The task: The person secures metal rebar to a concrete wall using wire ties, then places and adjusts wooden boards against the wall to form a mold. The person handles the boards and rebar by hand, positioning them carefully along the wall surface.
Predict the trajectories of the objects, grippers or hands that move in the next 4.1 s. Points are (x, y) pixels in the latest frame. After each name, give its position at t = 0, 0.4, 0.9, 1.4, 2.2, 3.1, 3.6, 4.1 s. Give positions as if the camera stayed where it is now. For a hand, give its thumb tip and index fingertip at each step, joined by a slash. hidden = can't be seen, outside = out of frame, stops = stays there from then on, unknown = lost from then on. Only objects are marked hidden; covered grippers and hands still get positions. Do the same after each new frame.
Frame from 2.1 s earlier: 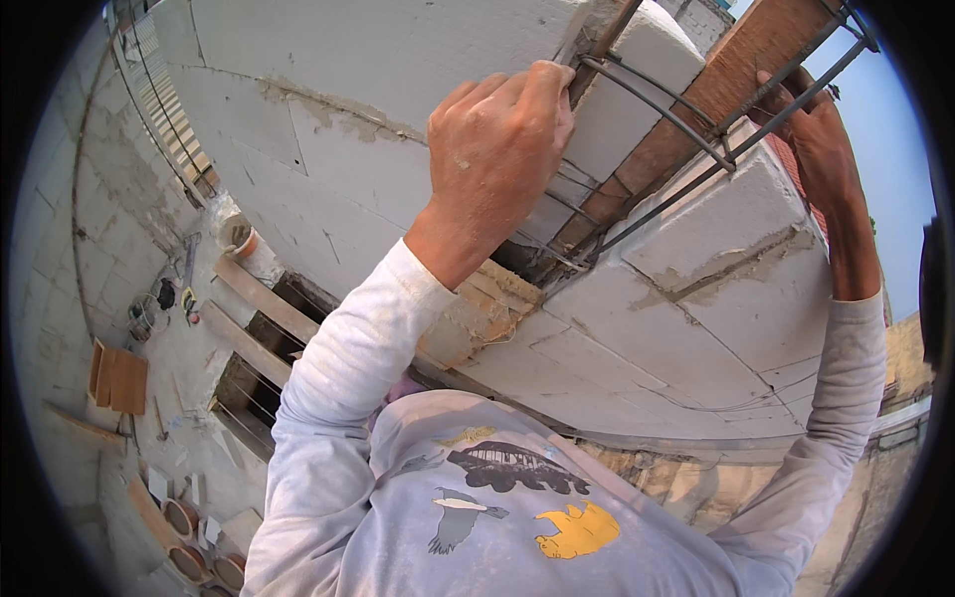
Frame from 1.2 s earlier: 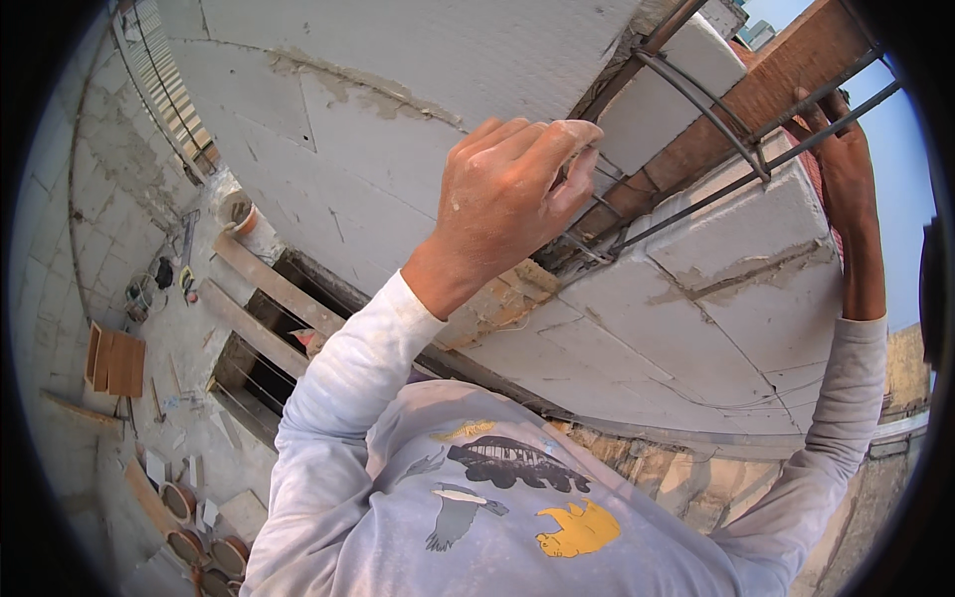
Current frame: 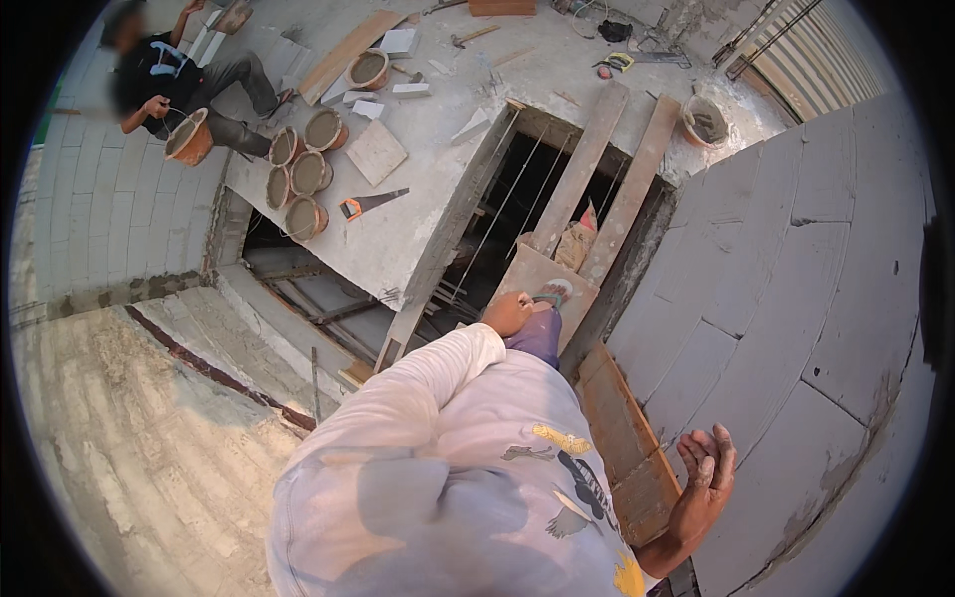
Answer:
small square pale plywood board: (376, 152) (376, 152) (376, 152) (376, 152) (368, 134) (619, 337) outside outside
left hand: (531, 306)/(528, 303) (454, 359)/(450, 358) (404, 320)/(401, 317) (384, 248)/(378, 235) (350, 222)/(349, 215) (596, 247)/(608, 246) (738, 579)/(756, 570) (735, 571)/(753, 561)
right hand: (711, 456)/(716, 427) (684, 342)/(682, 323) (635, 336)/(636, 326) (457, 215)/(465, 214) (389, 147)/(397, 141) (563, 391)/(588, 422) outside outside

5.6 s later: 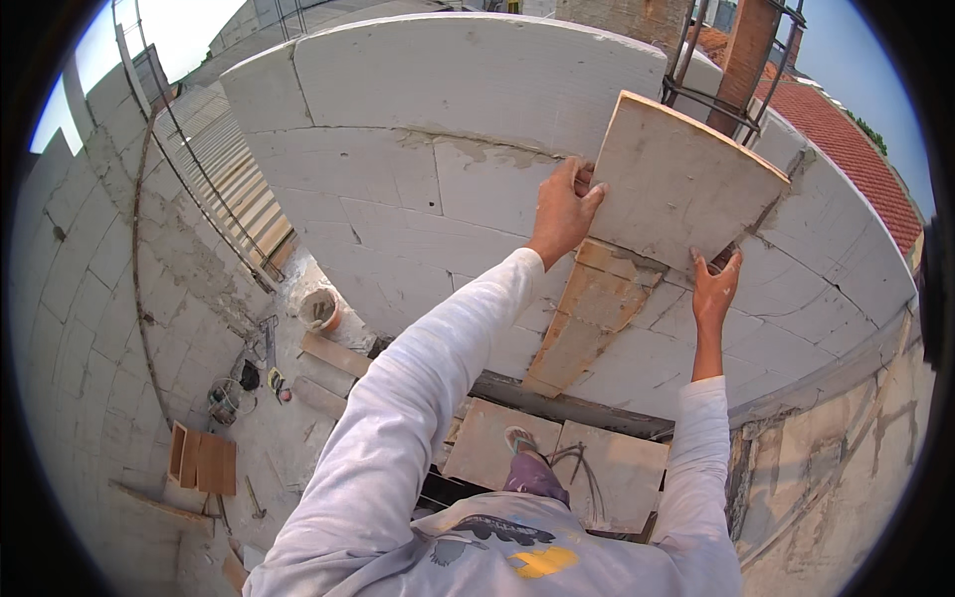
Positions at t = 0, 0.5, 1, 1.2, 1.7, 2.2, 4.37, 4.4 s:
small square pale plywood board: (679, 187) (420, 382) (282, 582) (251, 574) (200, 523) (197, 484) hidden hidden
large worn plywood board, brown on one side: (189, 483) (189, 483) (189, 483) (189, 483) (189, 483) (189, 483) (211, 457) (215, 459)
left hand: (602, 189)/(588, 169) (378, 447)/(373, 421) outside outside outside (214, 564)/(218, 566) (151, 467)/(162, 464) (156, 469)/(167, 464)
right hand: (696, 250)/(731, 245) (482, 378)/(497, 350) (275, 563)/(282, 547) (236, 558)/(242, 546) (200, 510)/(200, 505) (197, 476)/(198, 471) (192, 518)/(209, 512) (194, 525)/(210, 518)

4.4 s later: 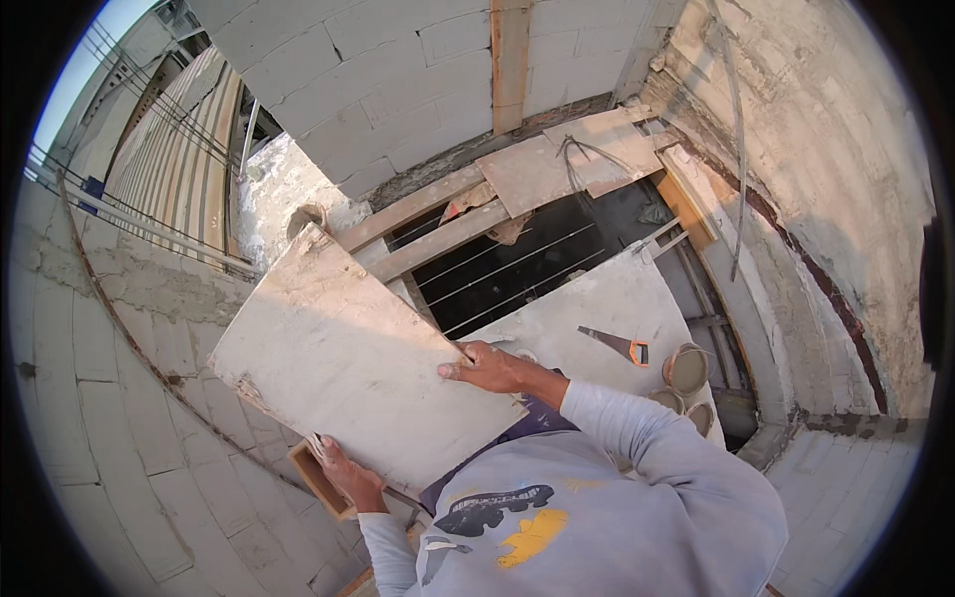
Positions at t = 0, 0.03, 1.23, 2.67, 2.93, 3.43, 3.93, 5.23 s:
large worn plywood board, brown on one side: (363, 366) (371, 353) (480, 6) outside outside outside outside outside
left hand: (325, 441)/(330, 429) (332, 423)/(336, 411) (453, 19)/(444, 19) outside outside outside outside outside
right hand: (440, 374)/(438, 364) (455, 365)/(450, 355) (655, 161)/(654, 151) outside outside outside outside outside

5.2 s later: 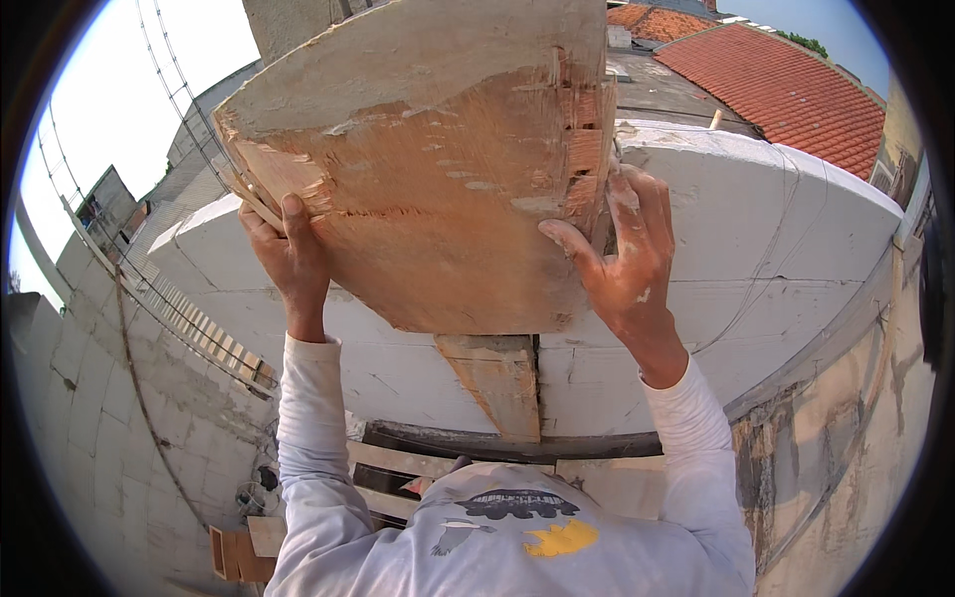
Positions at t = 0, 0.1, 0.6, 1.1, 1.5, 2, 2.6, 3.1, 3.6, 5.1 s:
small square pale plywood board: (267, 536) (267, 536) (267, 536) (267, 536) (267, 536) (267, 536) (267, 536) (267, 536) (267, 536) (222, 557)
large worn plywood board, brown on one side: (448, 187) (417, 185) (397, 209) (369, 342) (397, 445) (390, 443) (371, 470) (303, 507) (275, 486) (270, 483)
left hand: (291, 191)/(272, 182) (266, 207)/(255, 199) (257, 242)/(264, 225) (266, 367)/(259, 363) (336, 459)/(317, 460) (353, 505)/(335, 508) outside outside outside outside
right hand: (546, 235)/(594, 154) (517, 247)/(569, 158) (487, 253)/(518, 192) (416, 334)/(421, 249) (329, 431)/(336, 412) (346, 429)/(360, 419) (335, 460)/(349, 455) (267, 498)/(280, 493) (253, 488)/(255, 475) (237, 555)/(244, 552)

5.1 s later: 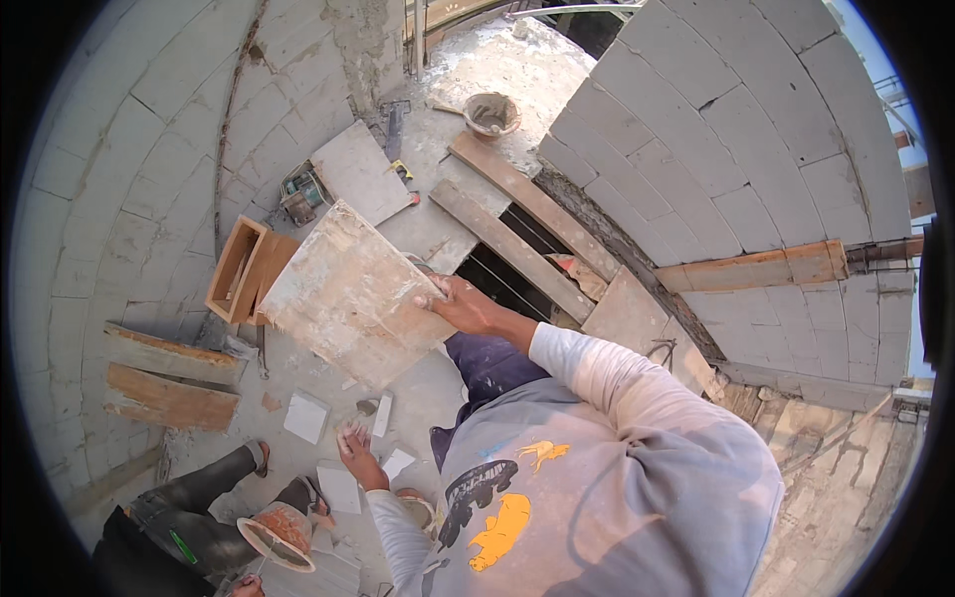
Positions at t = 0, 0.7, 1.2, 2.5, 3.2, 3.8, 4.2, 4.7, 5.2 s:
small square pale plywood board: (355, 296) (709, 291) (878, 254) (860, 298) (858, 302) (873, 260) (880, 259) (880, 257) (866, 276)
left hand: (353, 433)/(354, 423) (658, 315)/(642, 311) (862, 240)/(861, 228) (847, 264)/(854, 248) (843, 273)/(849, 258) (861, 250)/(859, 232) (868, 249)/(870, 225) (863, 249)/(871, 215) (851, 257)/(864, 233)
right hand: (418, 299)/(416, 290) (708, 341)/(713, 327) (858, 287)/(863, 288) (855, 309)/(855, 304) (851, 309)/(856, 306) (856, 293)/(864, 289) (860, 287)/(870, 290) (858, 285)/(867, 290) (854, 299)/(860, 297)

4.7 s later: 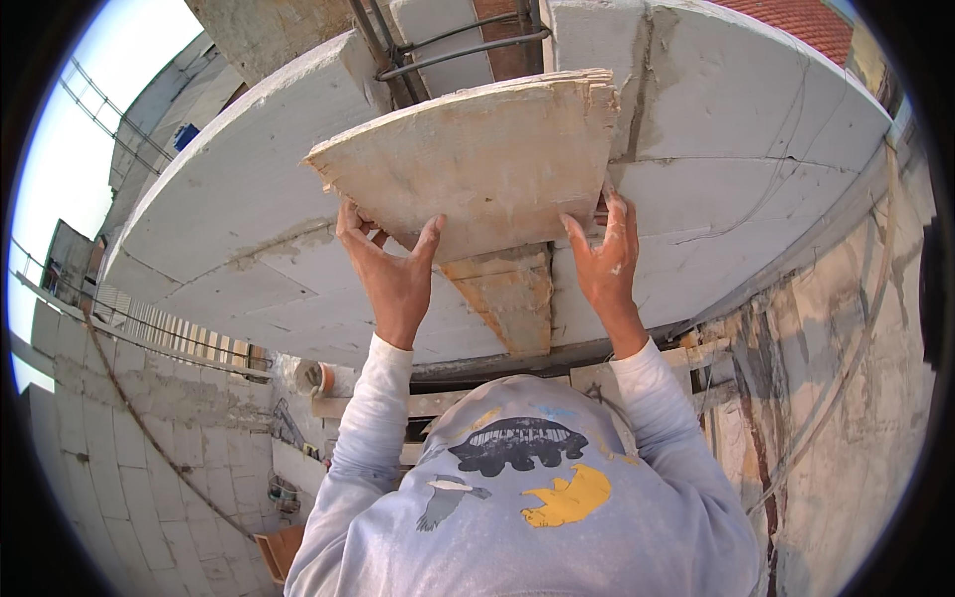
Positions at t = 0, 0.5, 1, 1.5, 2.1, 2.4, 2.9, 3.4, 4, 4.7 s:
small square pale plywood board: (477, 169) (493, 256) (454, 271) (361, 369) (429, 470) (437, 480) (441, 522) outside (396, 550) (468, 430)
left hand: (441, 225)/(355, 200) (442, 275)/(373, 252) (414, 287)/(332, 265) (386, 395)/(353, 367) (426, 478)/(426, 465) (436, 495)/(436, 482) (455, 542)/(461, 536) outside (395, 573)/(398, 569) (458, 449)/(459, 448)
right hand: (569, 220)/(602, 186) (589, 249)/(603, 221) (572, 280)/(572, 246) (441, 400)/(408, 377) (449, 430)/(432, 408) (456, 447)/(468, 449) (449, 507)/(456, 506) (448, 527)/(454, 517) (499, 501)/(504, 500) (587, 413)/(602, 416)

